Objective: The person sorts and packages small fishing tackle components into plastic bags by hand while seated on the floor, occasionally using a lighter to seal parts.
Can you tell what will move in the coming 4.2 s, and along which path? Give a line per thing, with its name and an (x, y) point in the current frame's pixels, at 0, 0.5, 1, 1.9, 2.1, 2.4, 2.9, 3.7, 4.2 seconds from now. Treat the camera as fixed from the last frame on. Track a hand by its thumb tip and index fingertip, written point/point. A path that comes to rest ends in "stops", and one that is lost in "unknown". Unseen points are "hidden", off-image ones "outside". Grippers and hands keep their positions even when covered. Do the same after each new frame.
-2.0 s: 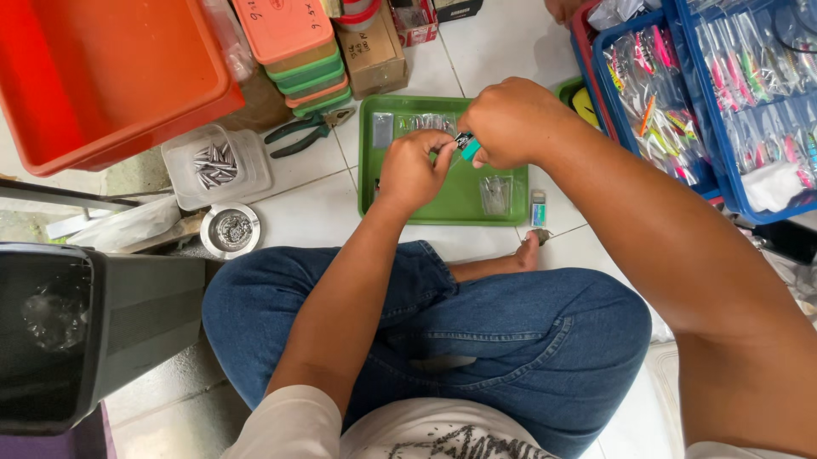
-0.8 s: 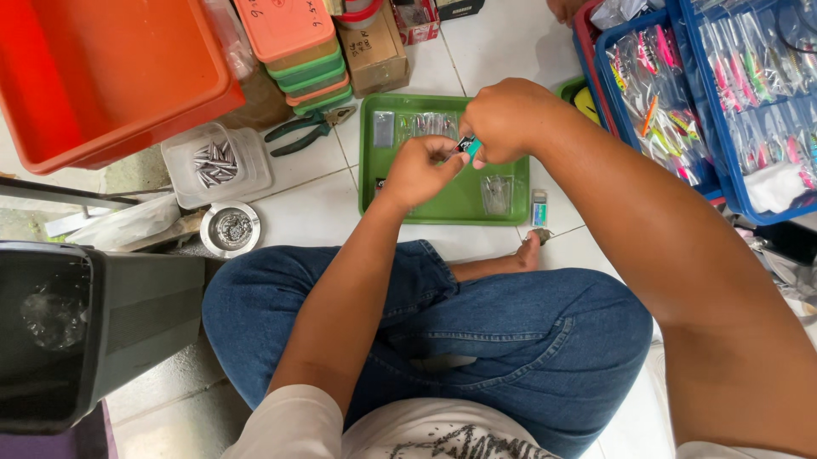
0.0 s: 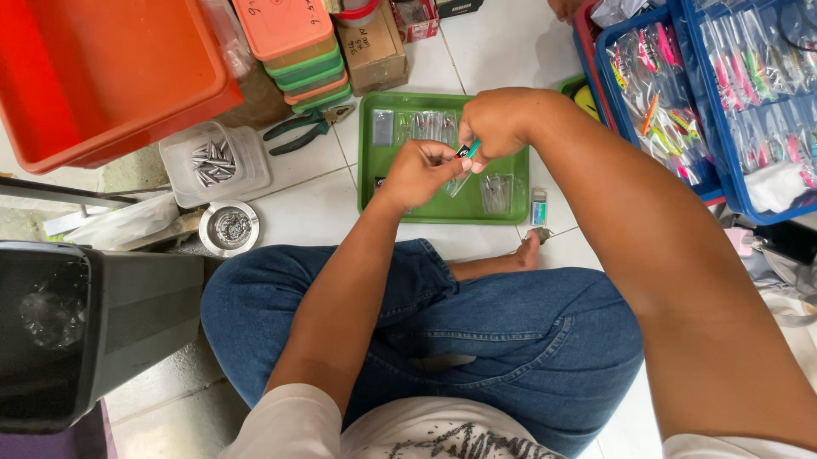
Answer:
teal stapler: (474, 149) (487, 135) (492, 137) (507, 152) (506, 153) (503, 168) (490, 177) (513, 167) (510, 156)
clear tackle packet with black header: (458, 170) (454, 164) (455, 164) (387, 201) stops
black printed header card: hidden hidden hidden (423, 192) (423, 192) (425, 188) (427, 182) (431, 183) (429, 161)
left hand: (470, 165)/(466, 166) (454, 164)/(456, 154) (451, 163)/(457, 151) (375, 181)/(374, 183) (399, 180)/(401, 174) (416, 192)/(422, 193) (419, 195)/(431, 177) (426, 196)/(435, 179) (428, 170)/(435, 157)
right hand: (476, 170)/(472, 153) (493, 158)/(478, 130) (470, 155)/(472, 141) (490, 162)/(495, 159) (495, 165)/(498, 160) (512, 183)/(509, 171) (508, 184)/(505, 182) (500, 189)/(509, 181) (500, 174)/(499, 165)

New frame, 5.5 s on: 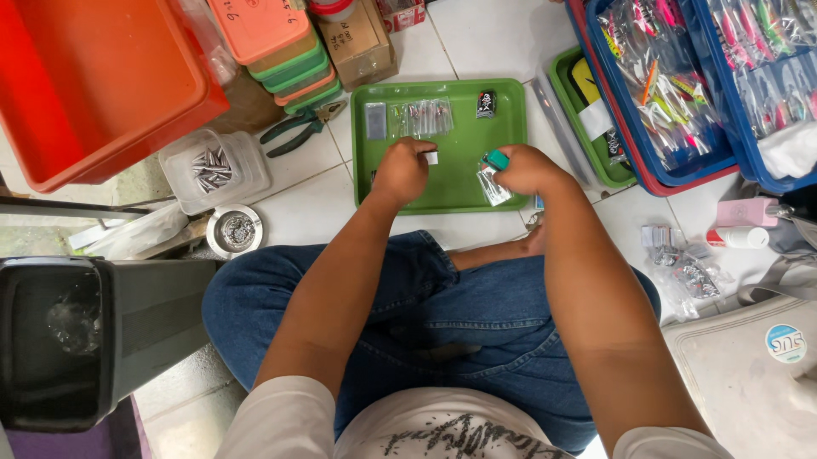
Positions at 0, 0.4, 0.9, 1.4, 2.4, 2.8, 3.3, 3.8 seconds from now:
teal stapler: (495, 159) (501, 162) (502, 160) (508, 152) (518, 144) (503, 135) (489, 135) (500, 127)
black printed header card: (430, 157) (419, 162) (407, 134) (390, 129) (386, 130) (422, 133) (443, 137) (434, 129)
small clear bag of tackle: (493, 186) (498, 186) (500, 184) (500, 175) (504, 165) (476, 157) (461, 159) (464, 132)
left hand: (420, 156)/(435, 148) (410, 164)/(420, 158) (393, 132)/(407, 123) (379, 134)/(383, 123) (380, 139)/(380, 132) (414, 142)/(415, 128) (435, 143)/(436, 131) (427, 139)/(427, 124)
right hand: (499, 182)/(494, 165) (504, 182)/(501, 164) (505, 184)/(502, 163) (506, 173)/(505, 154) (506, 163)/(512, 146) (486, 152)/(486, 135) (468, 152)/(468, 136) (478, 130)/(480, 118)

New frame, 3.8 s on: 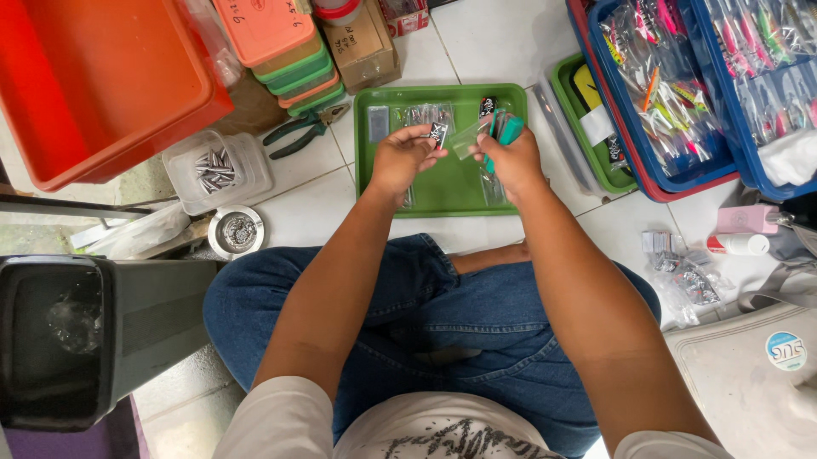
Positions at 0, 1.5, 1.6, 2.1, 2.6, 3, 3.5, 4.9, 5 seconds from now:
right hand: (481, 136)/(483, 123) (466, 144)/(473, 135) stops

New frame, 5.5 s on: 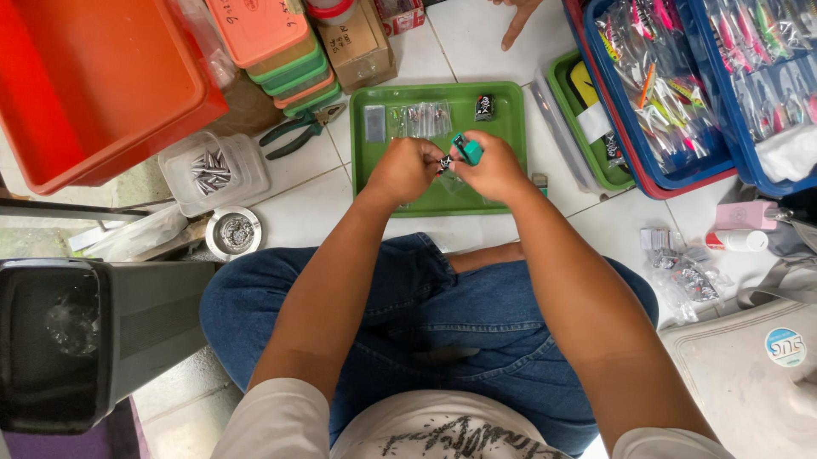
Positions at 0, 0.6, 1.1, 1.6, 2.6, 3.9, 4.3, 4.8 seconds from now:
teal stapler: (467, 149) (484, 138) (483, 137) (491, 143) (459, 134) (450, 139) (450, 140) (445, 133)
black printed header card: (444, 163) (447, 138) (445, 138) (443, 145) (445, 138) (437, 143) (436, 142) (431, 139)
small clear bag of tackle: (451, 180) (445, 158) (444, 159) (439, 166) (443, 158) (436, 161) (433, 163) (430, 166)
left hand: (435, 170)/(443, 162) (434, 147)/(439, 145) (437, 147)/(441, 146) (435, 154)/(439, 153) (440, 144)/(441, 155) (433, 147)/(435, 158) (457, 157)/(447, 156) (449, 150)/(431, 162)
right hand: (455, 169)/(454, 153) (453, 144)/(465, 139) (452, 145)/(464, 140) (471, 135)/(475, 136) (472, 155)/(451, 123) (462, 156)/(449, 129) (463, 150)/(447, 135) (459, 147)/(443, 135)

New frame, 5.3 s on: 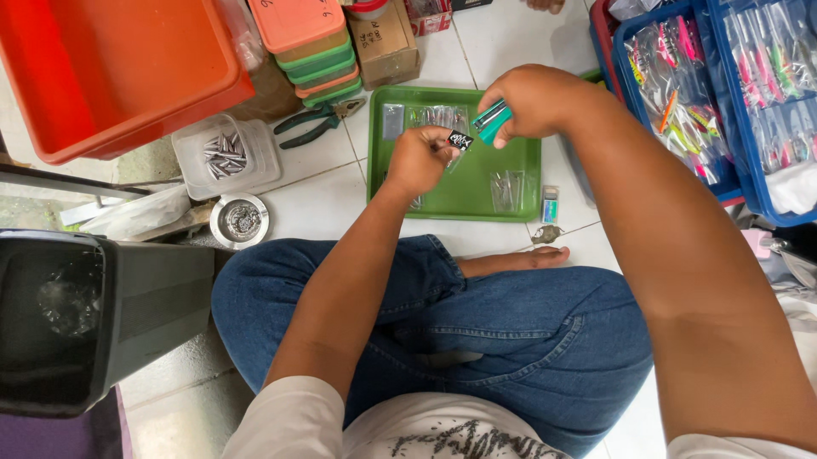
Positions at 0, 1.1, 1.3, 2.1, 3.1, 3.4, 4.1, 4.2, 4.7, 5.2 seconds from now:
teal stapler: (492, 121) (516, 153) (517, 154) (519, 152) (486, 181) (501, 160) (523, 156) (563, 146) (589, 137) (570, 139)
black printed header card: (460, 140) (414, 173) stops
small clear bag of tackle: (453, 158) (411, 195) stops
small clear bag of hooks: hidden hidden hidden hidden hidden hidden (472, 183) (472, 184) (469, 191) (446, 170)
left hand: (456, 150)/(459, 146) (399, 177)/(406, 172) (401, 182)/(407, 179) (396, 140)/(397, 135) (404, 130)/(405, 127) (383, 134)/(385, 134) (442, 159)/(449, 154) (427, 147)/(434, 141) (455, 196)/(464, 182) (453, 193)/(458, 196)
right hand: (502, 148)/(485, 115) (501, 157)/(517, 148) (500, 159)/(517, 150) (524, 167)/(523, 161) (495, 200)/(490, 178) (500, 183)/(503, 169) (498, 158)/(505, 156) (537, 138)/(546, 138) (565, 133)/(571, 134) (545, 145)/(549, 147)

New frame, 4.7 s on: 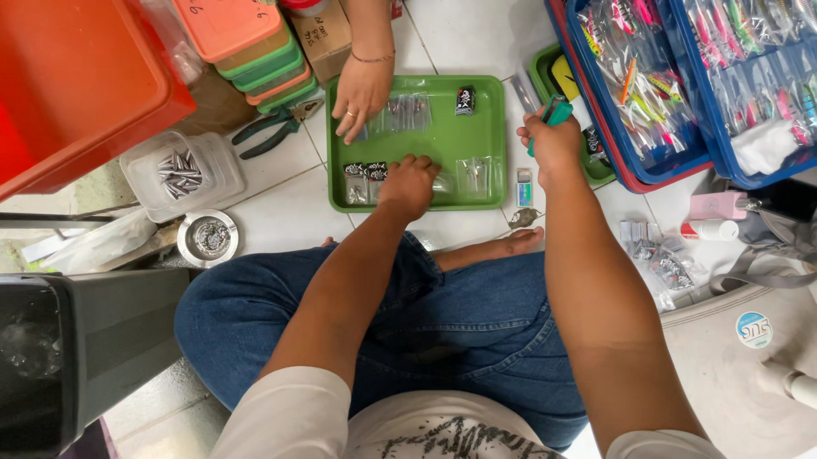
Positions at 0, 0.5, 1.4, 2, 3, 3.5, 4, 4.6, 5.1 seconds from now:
teal stapler: (553, 117) (534, 121) (461, 163) hidden (465, 182) stops
small clear bag of hooks: (442, 184) (414, 165) (345, 118) (342, 126) (351, 125) stops
left hand: (428, 190)/(435, 174) (424, 188)/(429, 190) (340, 114)/(343, 108) (346, 112)/(348, 110) (354, 110)/(357, 103) (355, 114)/(362, 106) (354, 115)/(363, 106) (355, 115)/(361, 106) (350, 109)/(352, 101)
right hand: (529, 116)/(535, 116) (511, 129)/(516, 131) (460, 181)/(476, 154) (443, 184)/(449, 155) (384, 217)/(388, 196) (376, 223)/(379, 197) (377, 224)/(376, 197) (385, 207)/(394, 178) (382, 210)/(387, 181)

